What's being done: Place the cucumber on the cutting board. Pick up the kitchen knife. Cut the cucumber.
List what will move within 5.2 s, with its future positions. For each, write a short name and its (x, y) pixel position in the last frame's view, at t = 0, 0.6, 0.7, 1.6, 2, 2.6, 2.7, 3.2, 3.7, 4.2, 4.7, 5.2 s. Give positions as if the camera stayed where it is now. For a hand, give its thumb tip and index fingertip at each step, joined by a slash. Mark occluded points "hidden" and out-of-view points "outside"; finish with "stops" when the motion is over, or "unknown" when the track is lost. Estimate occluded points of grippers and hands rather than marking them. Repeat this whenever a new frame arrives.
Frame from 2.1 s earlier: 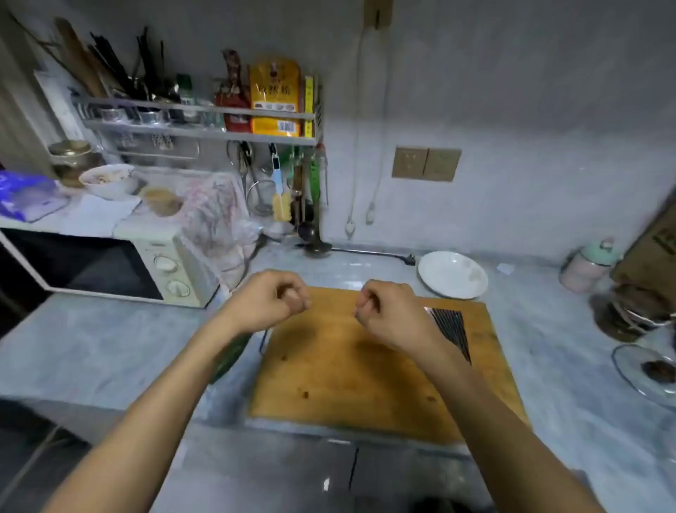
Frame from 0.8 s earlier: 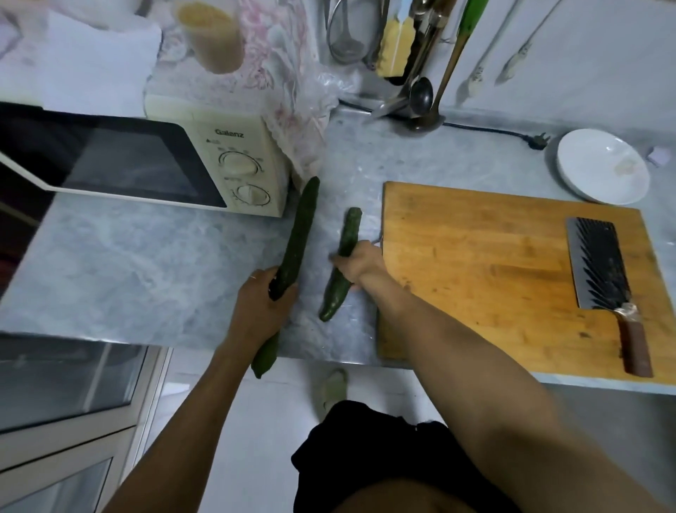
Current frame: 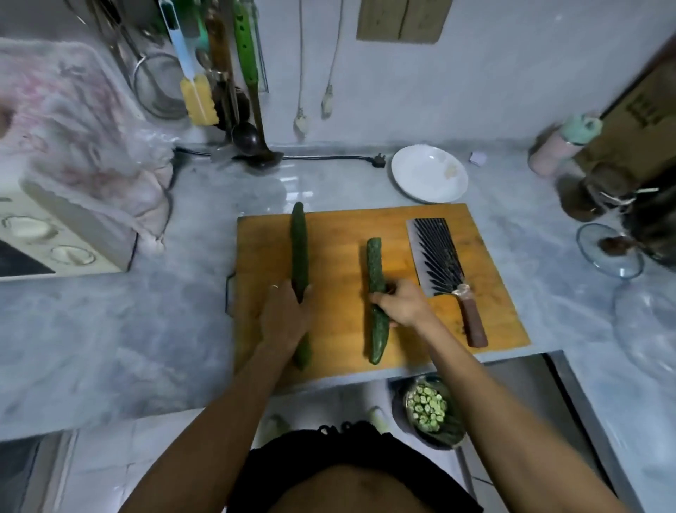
long green cucumber: (300, 283) (318, 279) (320, 280) (271, 281) stops
short green cucumber: (377, 300) (387, 288) (384, 287) (387, 285) (385, 287) (360, 298) (358, 300) (358, 305) (349, 302) stops
kitchen cleaver with wooden handle: (445, 271) (445, 271) (445, 271) (449, 271) (452, 264) (443, 275) (436, 277) (446, 275) (431, 276) (422, 274) (421, 270) (410, 269)
left hand: (311, 282)/(299, 295) (342, 291)/(339, 291) (347, 297)/(350, 296) (399, 303)/(378, 286) (403, 286)/(381, 268) (364, 312)/(374, 290) (370, 311)/(372, 288) (397, 293)/(398, 277) (394, 292)/(394, 280) stops
right hand: (368, 295)/(374, 299) (383, 281)/(392, 282) (380, 282)/(387, 283) (467, 306)/(476, 307) (470, 295)/(477, 300) (473, 309)/(484, 314) (470, 320)/(481, 320) (478, 288)/(491, 329) (467, 299)/(472, 340) (463, 300)/(469, 339) (456, 293)/(470, 334) (443, 292)/(439, 332)

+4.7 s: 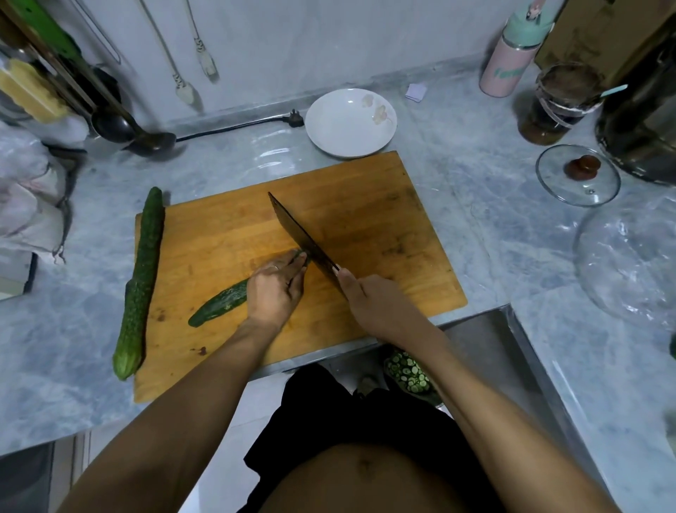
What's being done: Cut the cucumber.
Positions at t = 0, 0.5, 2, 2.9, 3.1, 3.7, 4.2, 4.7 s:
kitchen cleaver with wooden handle: (309, 244) (308, 244) (302, 244) (300, 254) (300, 250) (307, 250) (348, 239) (372, 234)
left hand: (299, 272)/(302, 259) (299, 271)/(302, 257) (293, 274)/(300, 259) (293, 278)/(300, 265) (293, 277)/(301, 264) (294, 276)/(300, 261) (318, 269)/(318, 249) (327, 226)/(330, 210)
right hand: (339, 267)/(358, 314) (331, 268)/(339, 313) (327, 265)/(336, 313) (331, 275)/(354, 322) (325, 270)/(348, 316) (338, 265)/(349, 313) (378, 267)/(405, 306) (399, 268)/(429, 305)

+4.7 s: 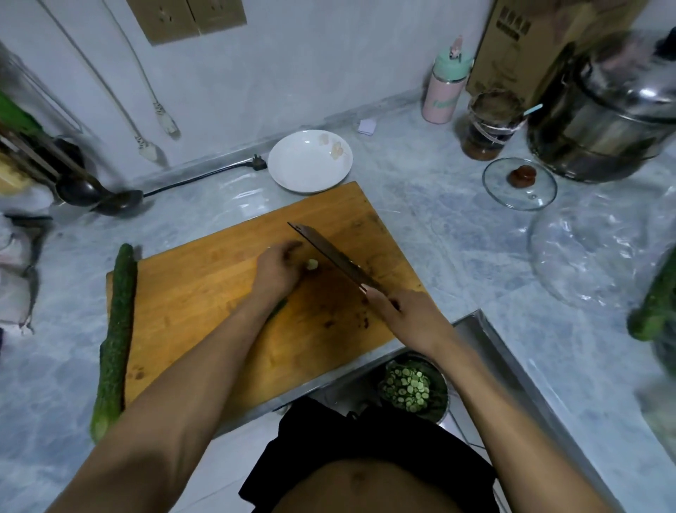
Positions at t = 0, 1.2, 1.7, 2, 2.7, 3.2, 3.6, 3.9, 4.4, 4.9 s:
short green cucumber: (275, 309) (232, 344) (228, 346) (229, 345) (230, 344) (226, 347) stops
kitchen cleaver with wooden handle: (339, 261) (300, 281) (274, 300) (272, 294) (282, 285) (274, 302) (273, 293) (272, 294) (278, 304) (273, 304)
left hand: (299, 258)/(300, 243) (276, 318)/(275, 307) (276, 315)/(278, 307) (277, 314)/(277, 306) (275, 316)/(279, 305) (274, 317)/(279, 309) (276, 317)/(278, 307) (274, 318)/(277, 309) (272, 322)/(276, 309) (272, 324)/(277, 314)
right hand: (368, 290)/(401, 321) (334, 301)/(354, 337) (315, 323)/(347, 360) (304, 313)/(332, 352) (316, 304)/(341, 343) (312, 322)/(337, 364) (304, 310)/(329, 352) (302, 312)/(321, 356) (320, 322)/(350, 361) (309, 324)/(335, 366)

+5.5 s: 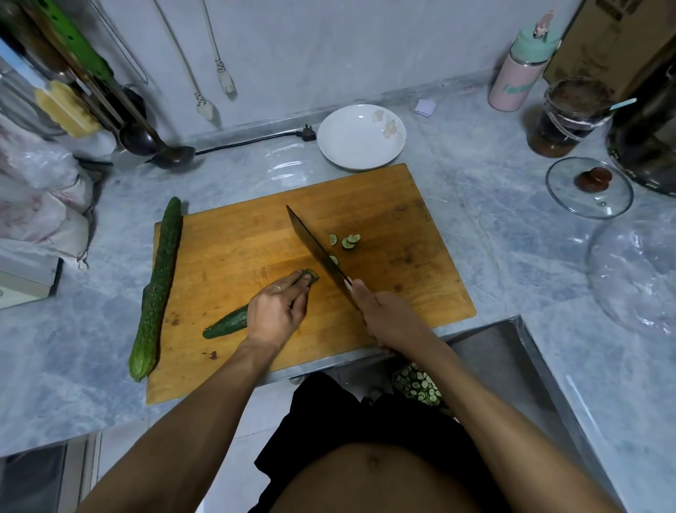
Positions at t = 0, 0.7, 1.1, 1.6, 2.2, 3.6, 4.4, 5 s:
kitchen cleaver with wooden handle: (323, 257) (309, 278) (303, 269) (313, 268) (302, 281) (304, 263) (298, 280) (296, 274)
left hand: (304, 292)/(309, 280) (301, 296)/(307, 287) (301, 297)/(307, 286) (303, 295)/(307, 285) (301, 296)/(306, 289) (296, 302)/(307, 283) (295, 302)/(304, 293) (296, 300)/(305, 290)
right hand: (352, 277)/(366, 325) (344, 306)/(371, 349) (332, 295)/(344, 340) (350, 293)/(373, 337) (339, 308)/(362, 355) (335, 287)/(351, 332) (334, 305)/(359, 346) (330, 296)/(356, 338)

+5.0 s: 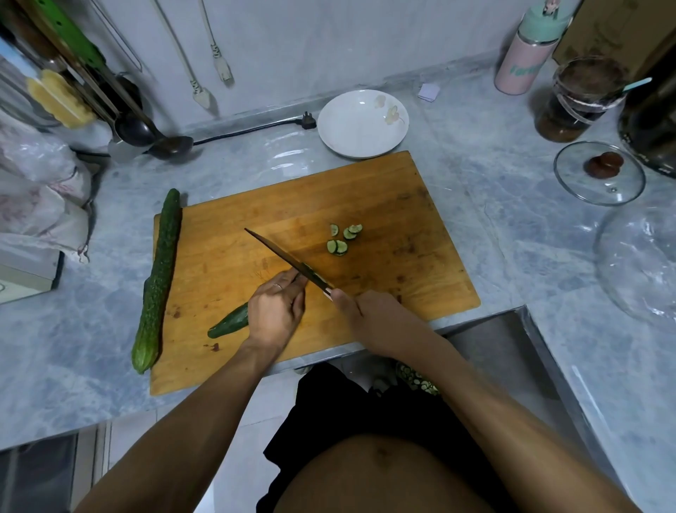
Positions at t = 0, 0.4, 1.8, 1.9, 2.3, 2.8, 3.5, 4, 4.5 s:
kitchen cleaver with wooden handle: (296, 265) (300, 252) (301, 269) (300, 265) (306, 254) (302, 275) (300, 269) (318, 248) (300, 274)
right hand: (331, 288)/(357, 330) (333, 275)/(348, 318) (335, 291)/(363, 334) (331, 285)/(357, 329) (337, 278)/(352, 324) (340, 297)/(370, 337) (331, 289)/(356, 335) (347, 269)/(366, 314) (335, 294)/(364, 339)

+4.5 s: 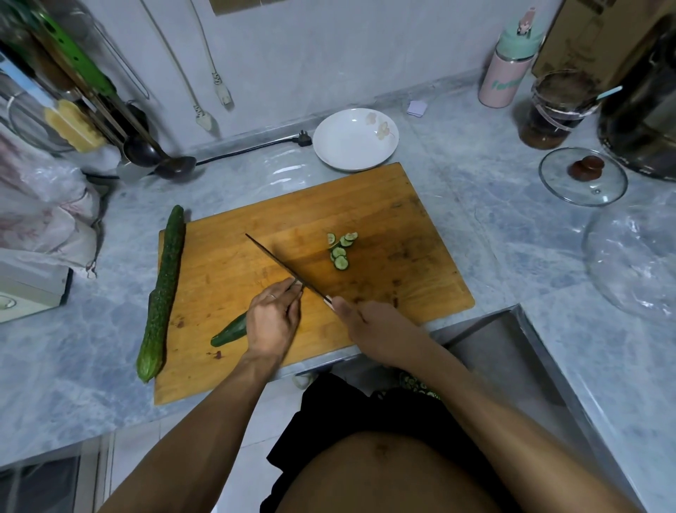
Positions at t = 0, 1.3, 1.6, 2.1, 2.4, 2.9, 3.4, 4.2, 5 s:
kitchen cleaver with wooden handle: (297, 276) (310, 253) (301, 262) (290, 281) (288, 279) (285, 274) (311, 256) (290, 281) (297, 267)
right hand: (331, 294)/(360, 337) (336, 275)/(353, 321) (336, 283)/(364, 326) (324, 305)/(346, 347) (323, 303)/(346, 346) (319, 291)/(328, 325) (337, 279)/(352, 327) (324, 304)/(350, 349) (325, 288)/(339, 336)

